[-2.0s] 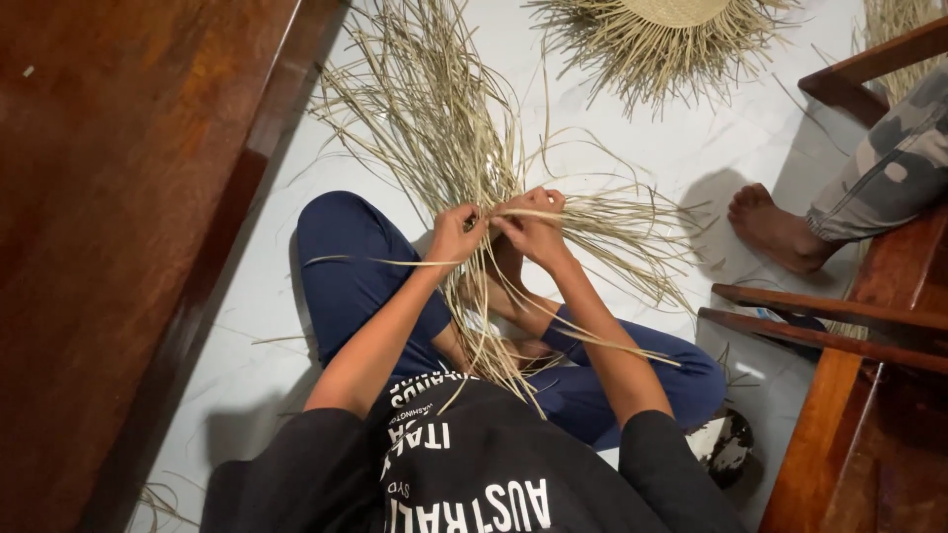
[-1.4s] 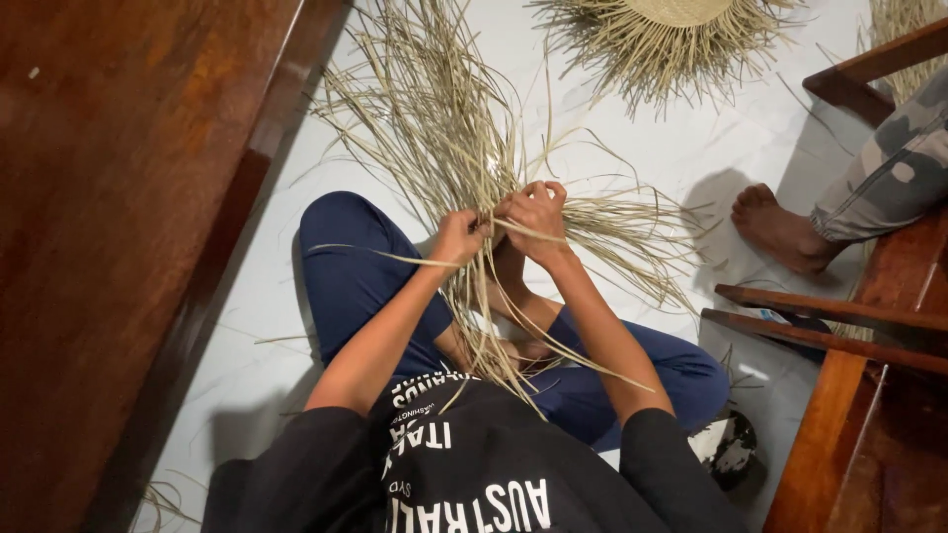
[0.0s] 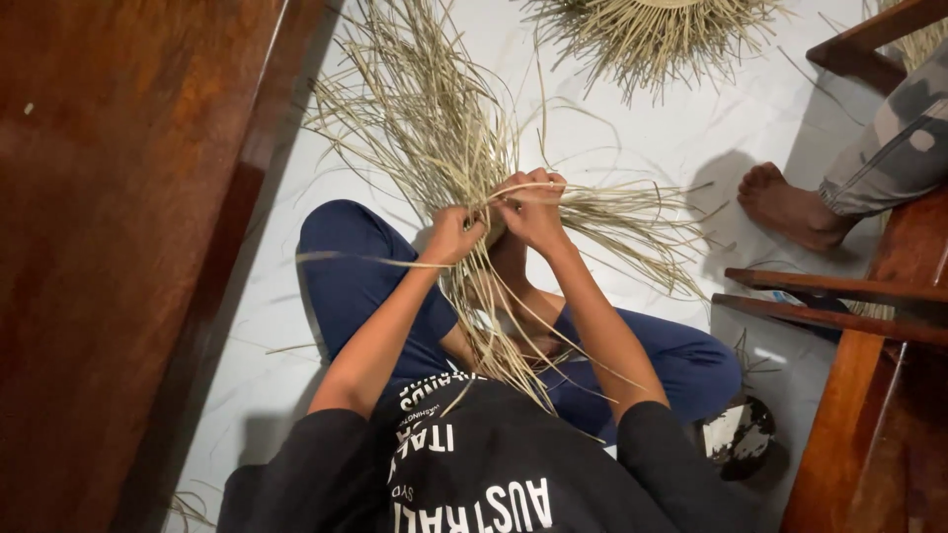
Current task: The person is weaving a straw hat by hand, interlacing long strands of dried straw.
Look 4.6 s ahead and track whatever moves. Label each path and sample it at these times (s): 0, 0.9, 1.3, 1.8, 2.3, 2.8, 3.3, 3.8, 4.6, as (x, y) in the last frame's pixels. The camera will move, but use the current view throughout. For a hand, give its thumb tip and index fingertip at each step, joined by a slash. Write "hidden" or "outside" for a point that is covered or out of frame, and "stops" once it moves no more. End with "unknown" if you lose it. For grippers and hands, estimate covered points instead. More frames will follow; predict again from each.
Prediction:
left hand: (477, 219)/(464, 232) (478, 215)/(465, 225) (480, 214)/(463, 231) (471, 218)/(459, 231) (481, 225)/(465, 234) (480, 218)/(464, 233) (472, 217)/(466, 224) (467, 171)/(452, 174) (471, 226)/(471, 213)
right hand: (491, 207)/(496, 202) (492, 226)/(498, 222) (496, 221)/(492, 222) (494, 224)/(490, 224) (496, 206)/(496, 209) (494, 217)/(496, 213) (481, 252)/(494, 222) (494, 312)/(493, 309) (500, 223)/(485, 198)

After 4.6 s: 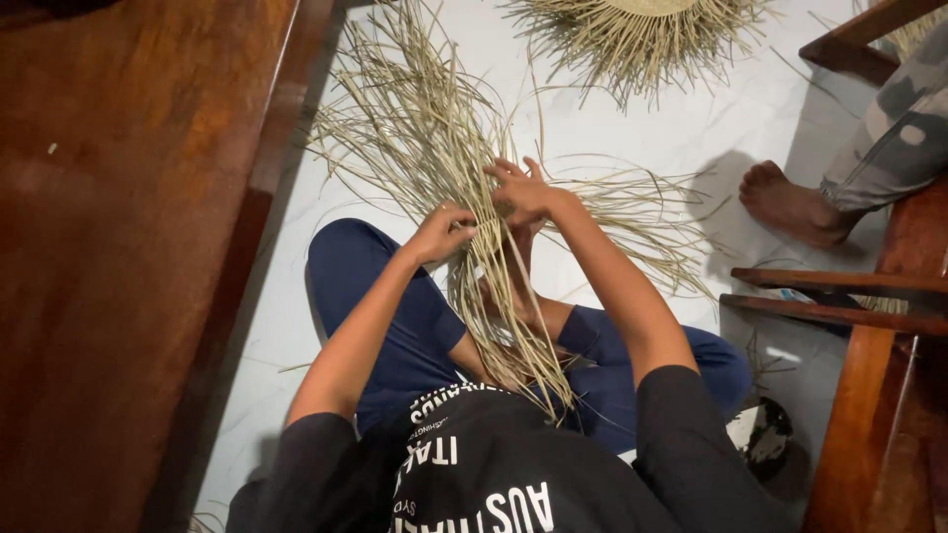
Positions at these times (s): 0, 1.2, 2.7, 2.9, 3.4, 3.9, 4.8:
left hand: (476, 233)/(475, 221) (491, 240)/(470, 240) (482, 231)/(458, 263) (483, 232)/(468, 254) (497, 227)/(480, 256) (489, 222)/(475, 246) (476, 247)/(468, 248)
right hand: (505, 229)/(489, 205) (511, 240)/(506, 224) (482, 168)/(492, 121) (492, 214)/(492, 207) (503, 224)/(504, 223) (496, 230)/(492, 236) (492, 248)/(487, 248)

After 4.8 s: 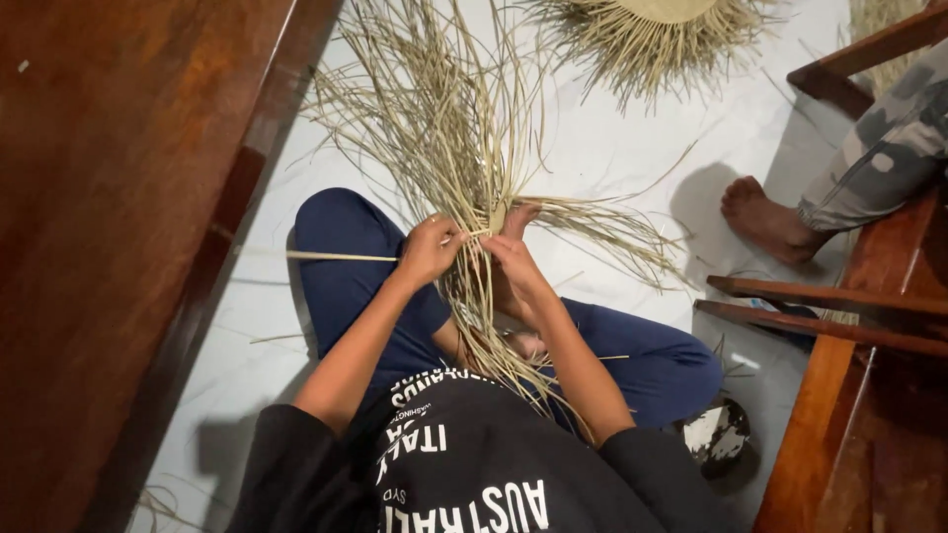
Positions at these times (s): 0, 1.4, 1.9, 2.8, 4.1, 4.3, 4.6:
left hand: (464, 239)/(456, 240) (464, 226)/(466, 227) (465, 223)/(464, 225) (466, 232)/(471, 224) (474, 242)/(478, 233) stops
right hand: (480, 242)/(474, 242) (467, 228)/(474, 224) (469, 218)/(474, 212) (474, 228)/(477, 219) (488, 229)/(492, 231) (491, 238)/(494, 243) (489, 225)/(493, 225)

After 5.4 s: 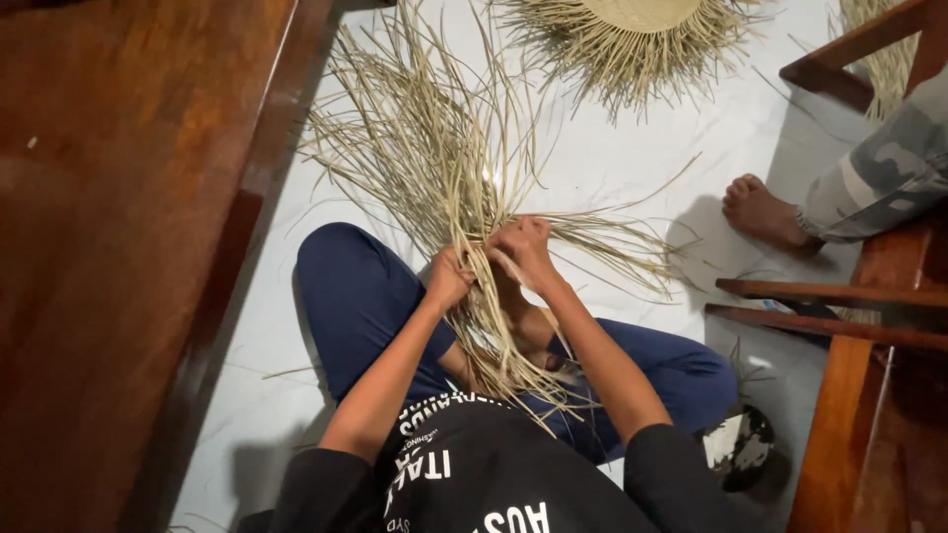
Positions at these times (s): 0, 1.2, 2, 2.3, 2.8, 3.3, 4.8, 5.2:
left hand: (467, 271)/(472, 251) (473, 262)/(466, 252) (467, 261)/(457, 249) (461, 247)/(460, 243) (478, 219)/(462, 242) (384, 151)/(385, 183) (460, 284)/(449, 277) (457, 289)/(446, 284)
right hand: (485, 252)/(489, 246) (472, 237)/(482, 233) (476, 236)/(487, 235) (483, 273)/(482, 260) (474, 322)/(514, 270) (590, 391)/(538, 371) (476, 284)/(487, 268) (476, 287)/(487, 271)

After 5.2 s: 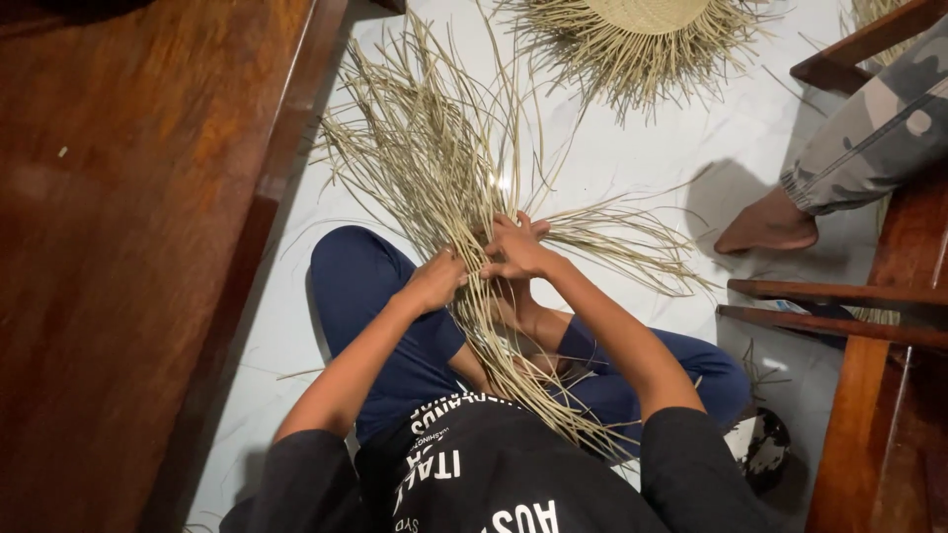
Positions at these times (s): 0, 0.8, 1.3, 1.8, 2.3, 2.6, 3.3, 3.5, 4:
partly woven straw piece with long loose strands: (477, 243) (479, 244) (489, 232) (499, 238) (506, 237) (510, 234) (496, 232) (500, 231) (506, 241)
left hand: (465, 280)/(454, 276) (463, 273)/(463, 266) (488, 236)/(465, 240) (491, 250)/(480, 247) (499, 250)/(478, 262) (502, 243)/(490, 253) (495, 251)/(483, 254) stops
right hand: (483, 278)/(495, 263) (482, 274)/(494, 259) (500, 259)/(496, 265) (488, 266)/(494, 267) (493, 282)/(506, 290) (502, 278)/(508, 286) (494, 248)/(492, 246) (505, 247)/(504, 243) (433, 315)/(421, 309)

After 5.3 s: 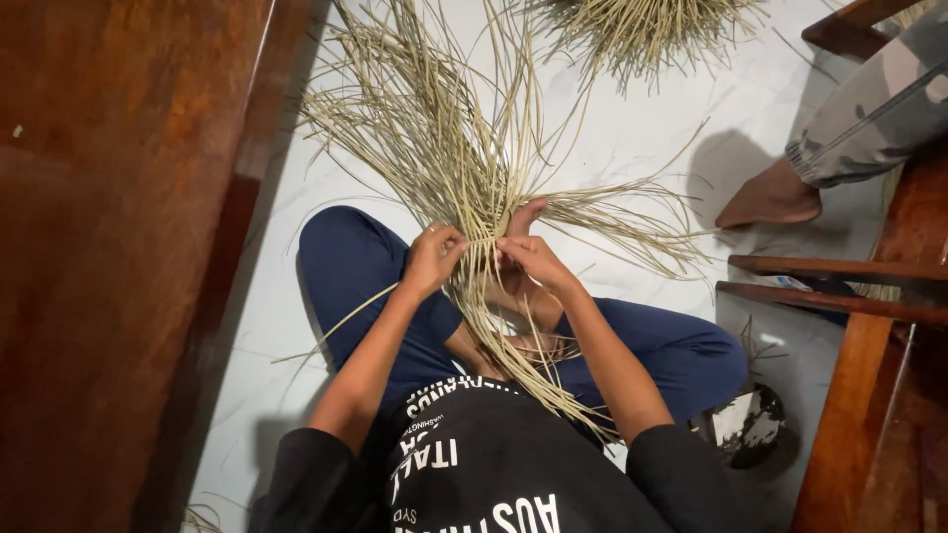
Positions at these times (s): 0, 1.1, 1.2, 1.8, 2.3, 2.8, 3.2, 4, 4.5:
left hand: (468, 249)/(460, 246) (463, 243)/(465, 239) (463, 242)/(467, 238) (467, 246)/(465, 240) (471, 236)/(472, 233) stops
right hand: (495, 241)/(495, 258) (469, 241)/(487, 229) (467, 238)/(489, 226) (476, 231)/(482, 228) (470, 234)/(491, 223) (476, 249)/(487, 242) (472, 226)/(490, 224) (476, 238)/(485, 235) (479, 242)/(486, 242)

